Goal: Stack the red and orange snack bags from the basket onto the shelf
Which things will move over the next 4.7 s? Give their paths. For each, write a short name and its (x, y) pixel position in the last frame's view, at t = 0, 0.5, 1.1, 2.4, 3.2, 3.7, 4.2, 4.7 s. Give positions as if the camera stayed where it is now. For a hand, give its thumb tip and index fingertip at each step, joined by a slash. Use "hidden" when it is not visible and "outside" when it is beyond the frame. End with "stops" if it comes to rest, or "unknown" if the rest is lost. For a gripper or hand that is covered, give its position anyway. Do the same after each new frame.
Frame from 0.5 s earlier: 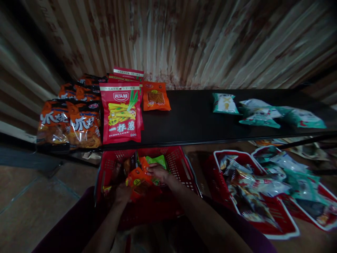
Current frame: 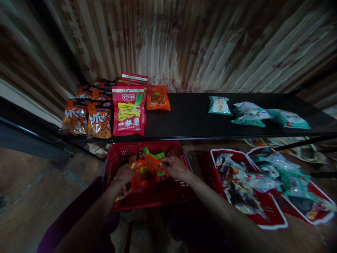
orange snack stick bag: (151, 167) (152, 171) (150, 182) (159, 173) (144, 175) (145, 167) (143, 176) (145, 181)
orange snack stick bag: (137, 179) (137, 174) (138, 164) stops
right hand: (161, 164)/(160, 170) (157, 164)/(156, 169) (156, 160)/(159, 165) (170, 153)/(170, 157) (161, 170)/(161, 170) (161, 175)/(160, 173) (159, 184)/(157, 183) (159, 180)/(155, 178)

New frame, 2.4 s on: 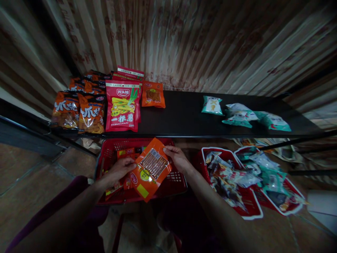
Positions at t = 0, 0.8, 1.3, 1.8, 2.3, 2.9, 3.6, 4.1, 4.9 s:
orange snack stick bag: (151, 168) (136, 170) (137, 162) (135, 170) (136, 175) (139, 171) (139, 172) (145, 177) (147, 168)
left hand: (138, 165)/(137, 166) (127, 152)/(128, 152) (123, 152)/(129, 153) (122, 160)/(125, 156) (126, 161)/(128, 157) (122, 158)/(126, 151) (131, 166)/(133, 160) (136, 168)/(137, 164) (138, 177)/(139, 176)
right hand: (162, 149)/(161, 153) (153, 165)/(153, 165) (152, 170)/(152, 168) (150, 179)/(149, 177) (150, 175)/(147, 172) (150, 171)/(148, 170) (149, 174)/(149, 173) (152, 156)/(153, 157) (161, 152)/(159, 150)

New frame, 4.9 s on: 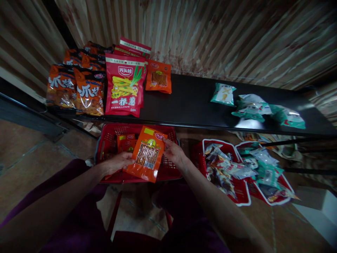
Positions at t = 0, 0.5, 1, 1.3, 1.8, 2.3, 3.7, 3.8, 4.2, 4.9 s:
orange snack stick bag: (146, 154) (142, 149) (145, 154) (144, 147) (142, 150) (141, 150) (141, 153) (141, 154) (140, 150) (138, 149)
left hand: (138, 162)/(138, 161) (136, 159)/(138, 154) (146, 163)/(148, 155) (149, 162)/(151, 160) (130, 144)/(129, 143) (132, 147)/(132, 145) (131, 147)/(131, 145) (132, 148)/(131, 146) (135, 156)/(136, 151) (134, 155)/(135, 150)
right hand: (162, 140)/(161, 137) (153, 161)/(152, 156) unknown

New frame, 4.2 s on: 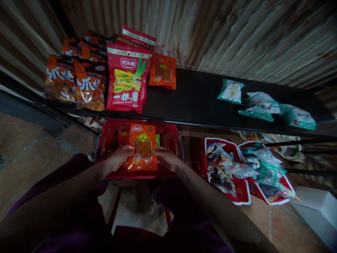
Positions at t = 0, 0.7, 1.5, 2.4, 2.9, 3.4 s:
orange snack stick bag: (142, 148) (140, 146) (151, 144) (190, 86) (171, 63) (165, 71)
right hand: (152, 153)/(154, 149) (150, 160)/(149, 154) (159, 163)/(158, 163) (191, 104)/(190, 105) (177, 77)/(178, 74) (173, 83)/(175, 85)

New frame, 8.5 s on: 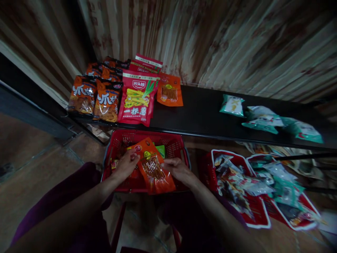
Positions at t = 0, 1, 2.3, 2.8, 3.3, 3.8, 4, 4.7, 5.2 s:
orange snack stick bag: (152, 167) (161, 160) (163, 160) (157, 159) (163, 155) (162, 138) (162, 133) (165, 135) (166, 135)
left hand: (137, 155)/(136, 152) (150, 144)/(150, 145) (153, 158)/(154, 156) (147, 155)/(147, 153) (151, 160)/(153, 155) (153, 151)/(154, 146) (154, 145)/(154, 140) (160, 155)/(157, 141) (160, 153)/(154, 141)
right hand: (160, 166)/(159, 172) (176, 144)/(172, 144) (174, 143)/(172, 142) (170, 151)/(165, 148) (175, 146)/(173, 144) (174, 158)/(170, 151) (174, 159)/(170, 151) (176, 154)/(171, 150) (175, 157)/(169, 151)

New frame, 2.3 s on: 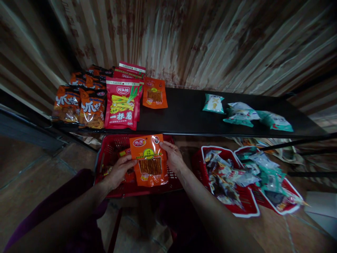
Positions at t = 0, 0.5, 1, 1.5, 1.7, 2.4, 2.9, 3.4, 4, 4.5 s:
orange snack stick bag: (149, 161) (143, 161) (148, 156) (145, 140) (145, 135) (148, 137) (149, 137) (152, 142) (156, 146) (147, 150)
left hand: (139, 160)/(141, 158) (133, 158)/(135, 156) (137, 162)/(140, 157) (137, 153)/(140, 148) (137, 148)/(139, 142) (144, 156)/(142, 144) (143, 155)/(139, 144) (146, 157)/(138, 139) (151, 167)/(147, 146) (140, 156)/(145, 153)
right hand: (159, 143)/(158, 143) (154, 152)/(151, 149) (159, 147)/(158, 144) (157, 158)/(154, 152) (157, 159)/(154, 152) (159, 154)/(155, 151) (156, 157)/(152, 152) (158, 162)/(153, 157) (156, 170)/(151, 158) (143, 185)/(145, 161)

